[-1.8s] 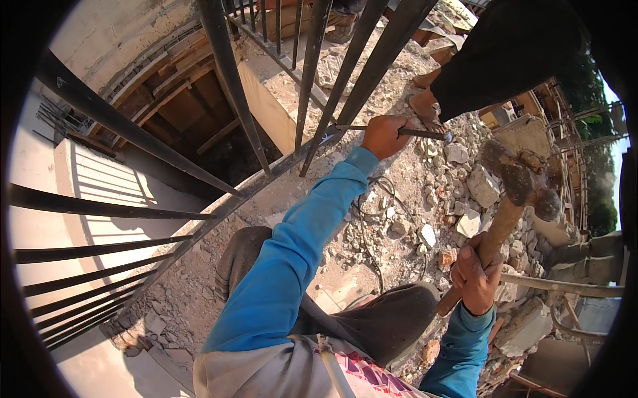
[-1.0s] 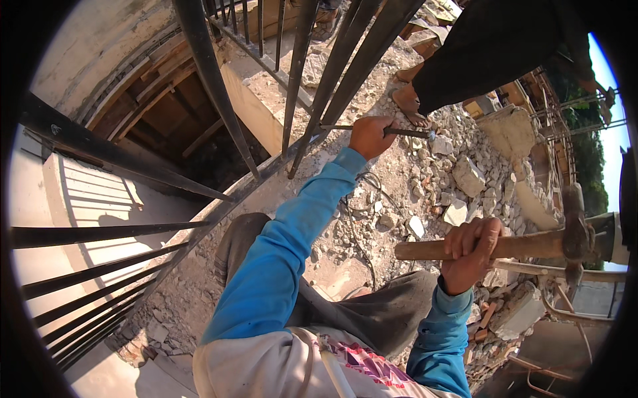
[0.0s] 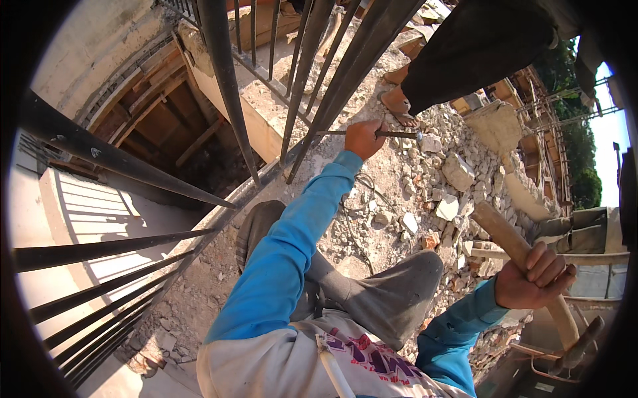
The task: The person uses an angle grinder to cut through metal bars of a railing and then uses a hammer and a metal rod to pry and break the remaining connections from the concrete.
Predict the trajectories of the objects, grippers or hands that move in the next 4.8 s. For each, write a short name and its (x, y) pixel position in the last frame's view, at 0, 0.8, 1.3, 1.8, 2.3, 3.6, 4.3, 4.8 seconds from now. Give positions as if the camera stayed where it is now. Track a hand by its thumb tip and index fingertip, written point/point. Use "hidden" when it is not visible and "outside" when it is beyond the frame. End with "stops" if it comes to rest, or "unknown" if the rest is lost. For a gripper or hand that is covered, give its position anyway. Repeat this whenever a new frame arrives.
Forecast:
wooden-handled hammer: (538, 277) (538, 251) (537, 249) (518, 241) (509, 240) (446, 229) (562, 146) (412, 229)
left hand: (381, 127)/(370, 132) (378, 136)/(372, 135) (377, 134)/(370, 134) (376, 130)/(367, 132) (375, 131)/(370, 128) (380, 132)/(373, 131) (373, 158)/(356, 122) (342, 143)/(337, 135)
right hand: (558, 257)/(549, 251) (535, 244)/(525, 244) (539, 248)/(526, 259) (525, 240)/(514, 256) (513, 235)/(505, 235) (432, 232)/(432, 234) (533, 137)/(533, 146) (419, 214)/(410, 216)

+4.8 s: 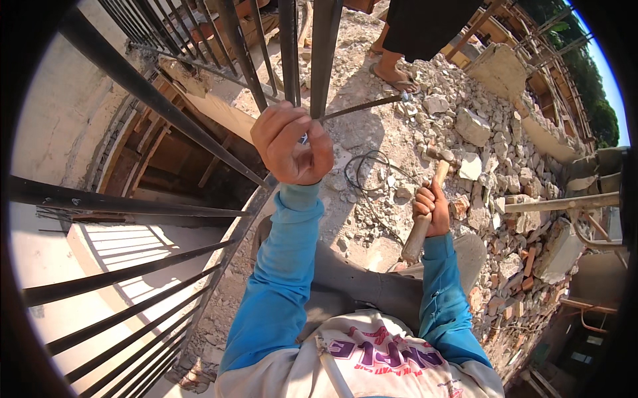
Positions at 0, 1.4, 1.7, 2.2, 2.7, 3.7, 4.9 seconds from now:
wooden-handled hammer: (431, 197) (321, 169) (403, 210) (359, 201) (369, 192) (375, 166) (421, 111)
black metal railing: (155, 263) (111, 238) (110, 246) (108, 242) (107, 243) (109, 243) (110, 252)
left hand: (313, 123)/(302, 116) (253, 72)/(265, 77) (250, 70)/(264, 75) (253, 69)/(263, 77) (250, 69)/(259, 78) (246, 71)/(256, 82) (236, 76)/(245, 86)
right hand: (436, 180)/(426, 183) (347, 166)/(347, 176) (409, 197)/(405, 206) (367, 185)/(365, 198) (371, 175)/(372, 190) (365, 158)/(371, 166) (404, 103)/(411, 113)

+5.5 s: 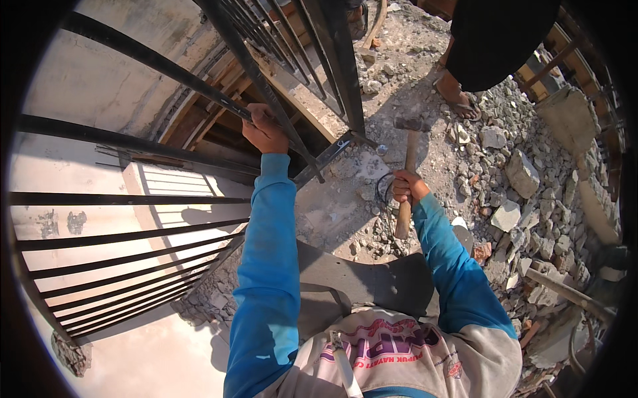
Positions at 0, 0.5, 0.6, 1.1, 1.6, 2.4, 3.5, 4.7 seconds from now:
wooden-handled hammer: (409, 174) (409, 202) (403, 217) (403, 217) (403, 217) (403, 217) (448, 179) (428, 172)
black metal railing: (150, 200) (149, 233) (149, 240) (167, 235) (167, 231) (205, 169) (209, 167) (210, 160)
left hand: (254, 112)/(269, 114) (259, 103)/(266, 105) (254, 110)/(260, 110) (252, 107)/(265, 113) (264, 103)/(267, 105) (230, 123)/(252, 119) (228, 115)/(249, 117) (233, 118)/(256, 114)
right hand: (413, 166)/(422, 174) (400, 204)/(412, 198) (384, 178)/(402, 162) (378, 146)/(377, 162) (377, 137)/(379, 157) (368, 171)/(385, 162) (442, 167)/(442, 173) (416, 161)/(417, 167)

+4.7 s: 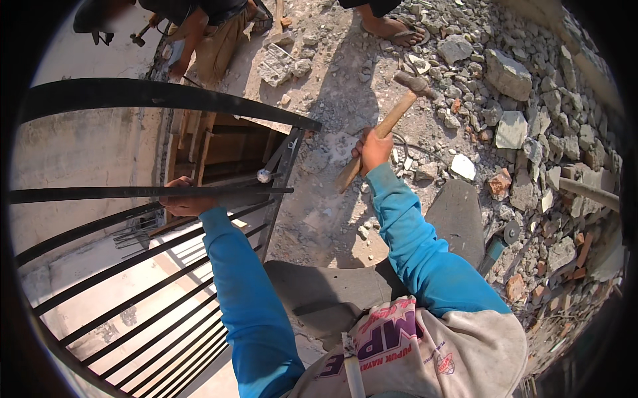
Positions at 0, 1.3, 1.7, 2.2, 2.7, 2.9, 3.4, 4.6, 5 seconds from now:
wooden-handled hammer: (383, 131) (381, 162) (345, 165) (345, 174) (338, 185) (401, 175) (388, 175) (374, 185) (372, 176)
black metal railing: (164, 247) (167, 255) (164, 251) (163, 251) (165, 250) (167, 246) (164, 250) (178, 280) (178, 282)
left hand: (158, 208)/(181, 185) (157, 211)/(179, 194) (155, 206)/(181, 189) (157, 205)/(177, 191) (154, 211)/(177, 193) (153, 206)/(176, 190) (149, 210)/(175, 191) (147, 212)/(166, 189) (146, 208)/(165, 188)
right hand: (366, 126)/(372, 130) (367, 156)/(373, 160) (331, 171)/(337, 170) (331, 171)/(338, 177) (326, 184)/(330, 184) (388, 163)/(389, 168) (382, 163)/(380, 172) (367, 170)/(364, 177) (366, 166)/(359, 181)

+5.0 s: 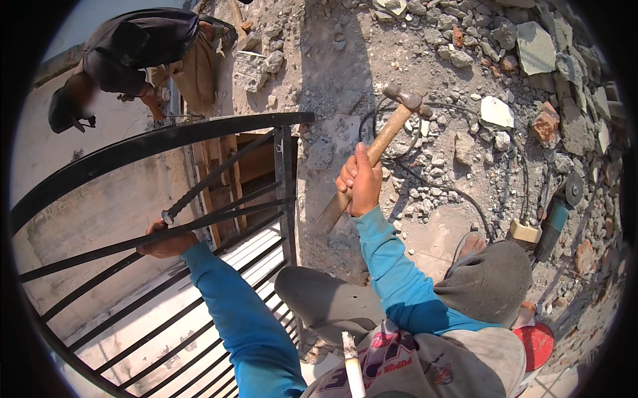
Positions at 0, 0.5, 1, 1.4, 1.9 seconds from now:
wooden-handled hammer: (372, 155) (364, 161) (354, 159) (366, 169) (287, 191)
right hand: (363, 144)/(360, 166) (352, 156)/(354, 168) (338, 151)/(342, 162) (356, 156)/(359, 169) (310, 164)/(311, 184)

